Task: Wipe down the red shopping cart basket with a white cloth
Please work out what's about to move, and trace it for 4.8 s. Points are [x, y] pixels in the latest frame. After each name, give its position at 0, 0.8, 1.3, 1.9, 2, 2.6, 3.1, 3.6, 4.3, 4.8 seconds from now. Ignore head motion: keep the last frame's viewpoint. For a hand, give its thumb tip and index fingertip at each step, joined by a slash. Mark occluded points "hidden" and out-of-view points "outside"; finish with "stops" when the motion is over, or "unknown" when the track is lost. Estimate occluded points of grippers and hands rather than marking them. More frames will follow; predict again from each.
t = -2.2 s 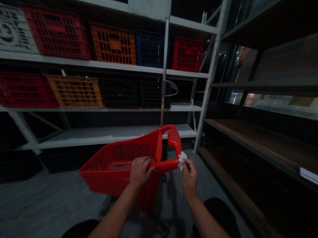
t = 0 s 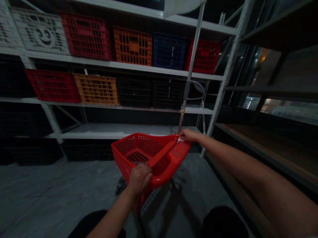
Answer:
red shopping cart: [148, 159] [154, 159] [154, 157] [158, 157] [157, 158] [156, 159] [156, 160] [158, 160] stops
white cloth: [180, 139] [174, 160] [183, 156] [185, 146] [183, 146] [182, 148] [181, 150] [184, 150] [176, 155] [194, 154]
left hand: [151, 173]/[152, 178] [158, 167]/[156, 169] [168, 167]/[159, 168] [162, 166]/[153, 163] [161, 167]/[151, 163] [156, 167]/[146, 163] [154, 168]/[143, 165] [147, 165]/[140, 158] [173, 163]/[172, 152] [176, 159]/[173, 150]
right hand: [180, 140]/[180, 142] [175, 166]/[170, 163] [183, 159]/[181, 156] [189, 148]/[185, 146] [186, 147]/[183, 146] [180, 146]/[180, 148] [181, 148]/[181, 150] [191, 155]/[184, 152] [181, 156]/[174, 155] [188, 162]/[184, 157]

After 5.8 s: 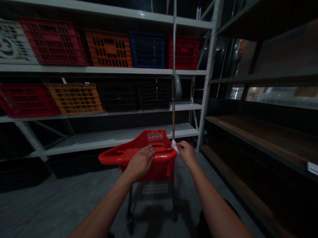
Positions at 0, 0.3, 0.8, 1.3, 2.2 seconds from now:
red shopping cart: [148, 159] [145, 159] [137, 159] [135, 161] [138, 163]
white cloth: [175, 146] [173, 152] [164, 154] [154, 154] [141, 162]
left hand: [154, 157]/[157, 151] [147, 161]/[153, 154] [160, 162]/[152, 166] [148, 170]/[142, 173] [132, 177]/[130, 177]
right hand: [178, 146]/[175, 147] [171, 153]/[170, 152] [163, 154]/[163, 155] [156, 150]/[154, 150] [137, 162]/[138, 161]

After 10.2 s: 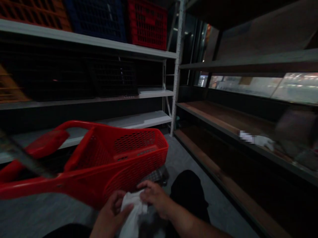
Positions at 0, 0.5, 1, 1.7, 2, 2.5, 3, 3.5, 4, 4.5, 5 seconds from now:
red shopping cart: [107, 162] [107, 162] [107, 162] [107, 162] [107, 162] [107, 162] [104, 164] [115, 160] [116, 157] [117, 157] [118, 155]
white cloth: [133, 212] [140, 198] [139, 178] [138, 180] [130, 185] [111, 203] [109, 153] [90, 173] [88, 150] [84, 164] [99, 162]
right hand: [140, 197]/[140, 191] [141, 185]/[141, 187] [145, 154]/[146, 167] unknown

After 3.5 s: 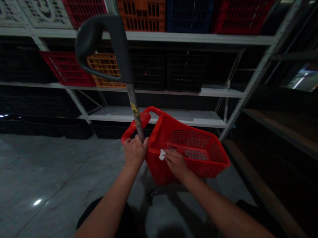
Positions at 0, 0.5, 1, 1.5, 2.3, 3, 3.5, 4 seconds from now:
red shopping cart: [178, 151] [178, 148] [178, 148] [178, 146] [178, 145] [180, 143] [180, 152] [182, 159]
white cloth: [162, 155] [164, 135] [158, 144] [166, 147] [159, 140] [161, 137] [176, 155] [175, 161]
left hand: [148, 138]/[141, 140] [146, 132]/[141, 133] [146, 130]/[141, 131] [146, 128]/[141, 130] [147, 125]/[141, 127] [146, 126]/[142, 127] [149, 136]/[143, 137] [148, 141]/[142, 141]
right hand: [166, 157]/[162, 156] [163, 144]/[162, 144] [155, 143]/[154, 144] [165, 144]/[163, 146] [155, 142]/[159, 134] [161, 138]/[160, 133] [174, 153]/[173, 156] [173, 159]/[168, 158]

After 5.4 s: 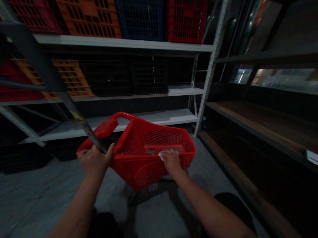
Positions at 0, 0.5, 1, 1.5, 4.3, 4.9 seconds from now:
red shopping cart: [148, 151] [146, 150] [146, 150] hidden [143, 152] [139, 149]
white cloth: [161, 155] [185, 155] [178, 156] [173, 165] [171, 157] [164, 157]
left hand: [112, 145]/[102, 150] [108, 142]/[102, 146] [106, 138]/[100, 140] unknown
right hand: [162, 155]/[160, 155] [185, 154]/[182, 153] [178, 156]/[175, 155] [172, 164]/[170, 163] [173, 162]/[168, 161] [168, 157]/[167, 156]

